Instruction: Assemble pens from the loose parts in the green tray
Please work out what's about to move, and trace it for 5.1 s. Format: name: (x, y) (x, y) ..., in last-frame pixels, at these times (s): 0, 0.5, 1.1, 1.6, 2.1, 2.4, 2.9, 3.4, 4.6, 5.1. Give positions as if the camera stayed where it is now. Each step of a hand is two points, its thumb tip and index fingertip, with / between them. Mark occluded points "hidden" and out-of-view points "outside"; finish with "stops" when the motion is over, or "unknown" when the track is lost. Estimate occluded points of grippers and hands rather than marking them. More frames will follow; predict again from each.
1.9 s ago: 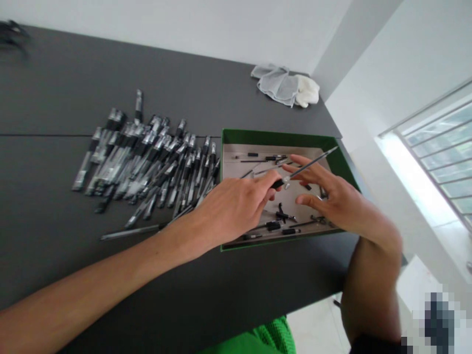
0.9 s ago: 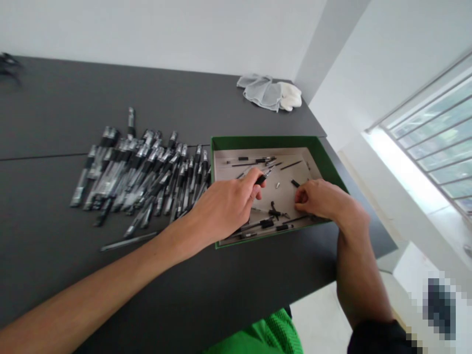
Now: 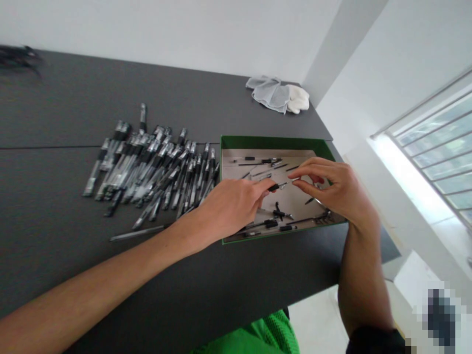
clear pen barrel with black grip: (274, 188) (275, 190) (276, 190) (275, 191) (275, 191) (275, 191) (268, 178) (268, 178) (267, 176) (269, 180)
small silver pen tip: (292, 181) (285, 186) (285, 187) (284, 188) (283, 188) (283, 188) (279, 169) (279, 169) (277, 166) (280, 172)
left hand: (263, 194)/(273, 185) (265, 195)/(273, 187) (266, 196)/(273, 189) (266, 196)/(273, 190) (267, 196)/(273, 191) (267, 196)/(270, 194) (266, 186)/(265, 183) (266, 187)/(264, 184) (264, 184)/(265, 181) (266, 187)/(264, 187)
right hand: (295, 183)/(288, 180) (290, 187)/(282, 184) (282, 194)/(280, 183) (285, 188)/(289, 195) (283, 190)/(289, 194) (283, 192)/(289, 200) (287, 198)/(284, 196) (280, 219)/(275, 225) (311, 195)/(303, 195) (306, 193)/(300, 188)

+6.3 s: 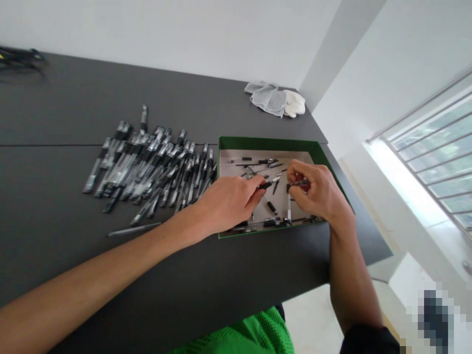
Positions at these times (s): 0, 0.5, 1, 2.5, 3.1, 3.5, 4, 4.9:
clear pen barrel with black grip: (265, 185) (267, 182) (270, 186) (264, 164) hidden hidden hidden hidden
clear pen barrel with black grip: (270, 206) (270, 206) (270, 206) (270, 206) (270, 206) (270, 206) (262, 201) (260, 165)
clear pen cap with black clip: (299, 183) (299, 180) (293, 180) (271, 151) hidden hidden hidden hidden
left hand: (263, 191)/(260, 189) (261, 189)/(260, 189) (263, 192)/(265, 193) (267, 174)/(266, 173) (191, 127)/(174, 148) (251, 177)/(248, 184) (245, 182)/(257, 182) (254, 174)/(259, 166)
right hand: (296, 190)/(300, 186) (294, 191)/(301, 194) (287, 189)/(283, 192) (292, 170)/(279, 176) (307, 155)/(294, 167) (272, 197)/(263, 196) (268, 208)/(257, 202) (276, 175)/(273, 171)

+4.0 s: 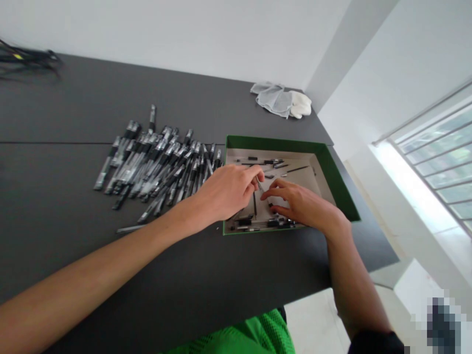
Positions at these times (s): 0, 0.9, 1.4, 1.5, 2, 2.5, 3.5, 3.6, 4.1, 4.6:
clear pen barrel with black grip: (268, 203) (268, 166) (267, 161) (267, 160) (263, 156) (267, 165) (266, 163) (265, 162) (267, 167) (267, 168)
thin ink refill: (255, 203) (255, 203) (255, 203) (251, 204) (266, 192) (318, 153) (304, 139) (299, 133) hidden hidden
left hand: (251, 183)/(262, 183) (260, 175)/(264, 167) (259, 171)/(264, 165) (259, 170)/(263, 164) (255, 167)/(262, 162) (251, 176)/(263, 169) (255, 175)/(264, 170) (256, 173)/(264, 169) (263, 177)/(266, 173) (264, 178)/(266, 174)
right hand: (272, 210)/(262, 203) (282, 176)/(279, 172) (269, 207)/(255, 203) (265, 206)/(252, 202) (276, 196)/(270, 193) (349, 145)/(350, 148) (299, 167)/(296, 147) (303, 166)/(296, 158) (296, 174)/(291, 171) (287, 174)/(285, 174)

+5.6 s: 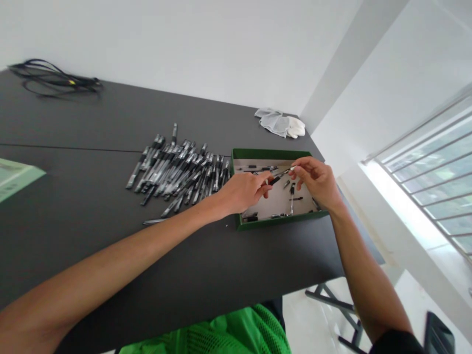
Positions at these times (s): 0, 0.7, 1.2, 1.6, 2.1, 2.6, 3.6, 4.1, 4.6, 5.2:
clear pen barrel with black grip: (274, 180) (276, 182) (277, 186) (277, 187) (277, 187) (277, 186) (276, 185) (272, 171) (272, 169) (275, 178)
small silver pen tip: (291, 168) (285, 177) (285, 185) (286, 184) (285, 185) (286, 182) (282, 169) (280, 163) (280, 162) (285, 172)
left hand: (271, 187)/(271, 186) (271, 190)/(271, 188) (272, 192)/(273, 190) (272, 192)/(273, 190) (270, 192)/(273, 191) (273, 193)/(272, 190) (273, 191)/(271, 187) (269, 181)/(268, 177) (270, 179)/(268, 176) (274, 186)/(271, 182)
right hand: (295, 169)/(293, 168) (286, 179)/(284, 177) (285, 181)/(290, 193) (285, 183)/(291, 193) (283, 185)/(295, 196) (284, 182)/(291, 191) (279, 175)/(293, 191) (261, 218)/(260, 213) (263, 215)/(258, 219) (296, 184)/(292, 183)

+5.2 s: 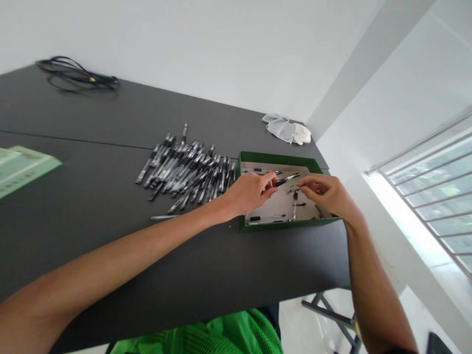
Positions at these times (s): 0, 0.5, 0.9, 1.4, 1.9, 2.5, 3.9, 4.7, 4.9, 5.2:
clear pen barrel with black grip: (281, 182) (281, 188) (279, 186) (269, 147) hidden hidden hidden hidden hidden hidden
clear pen barrel with black grip: hidden hidden hidden hidden (269, 172) (269, 172) (271, 175) (272, 177) (273, 180) (275, 183)
thin ink refill: hidden hidden hidden hidden hidden hidden (288, 188) (318, 157) (320, 155) (314, 155)
clear pen cap with black clip: (296, 188) (295, 185) (290, 184) (279, 138) hidden hidden hidden hidden hidden hidden
left hand: (279, 190)/(277, 186) (279, 194)/(276, 192) (274, 190)/(274, 195) (267, 159)/(264, 162) (226, 157)/(212, 160) (268, 193)/(264, 200) (270, 188)/(276, 184) (270, 191)/(275, 187) (271, 193)/(274, 189) (271, 194)/(274, 192)
right hand: (301, 190)/(296, 188) (304, 185)/(300, 183) (296, 183)/(288, 180) (285, 181)/(287, 160) (312, 176)/(313, 162) (279, 178)/(274, 175) (297, 188)/(293, 189) (325, 166)/(306, 156) (324, 165)/(309, 147) (321, 165)/(307, 148)

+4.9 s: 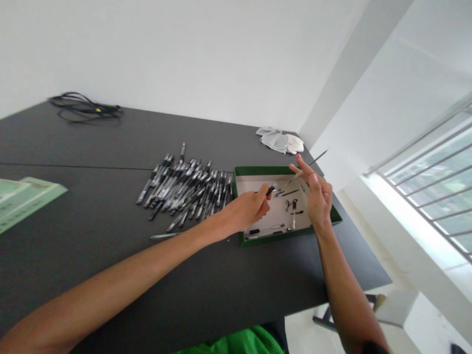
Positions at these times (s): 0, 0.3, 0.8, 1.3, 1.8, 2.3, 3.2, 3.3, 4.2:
clear pen barrel with black grip: (270, 191) (272, 193) (272, 193) (272, 188) (271, 186) (272, 187) (252, 171) (253, 174) (249, 182)
thin ink refill: (308, 166) (303, 167) (295, 169) (286, 168) hidden hidden hidden hidden hidden
left hand: (266, 204)/(270, 201) (267, 206)/(270, 203) (268, 206)/(271, 204) (268, 203)/(271, 200) (267, 200)/(272, 199) (266, 201)/(271, 200) (256, 179)/(258, 180) (256, 182)/(257, 183) (252, 184)/(255, 184)
right hand: (313, 175)/(298, 160) (309, 176)/(296, 160) (303, 177)/(291, 162) (304, 181)/(290, 178) (293, 195)/(287, 194) (296, 198)/(291, 196) (287, 195)/(281, 195) (284, 195)/(278, 195) (292, 222)/(291, 226)

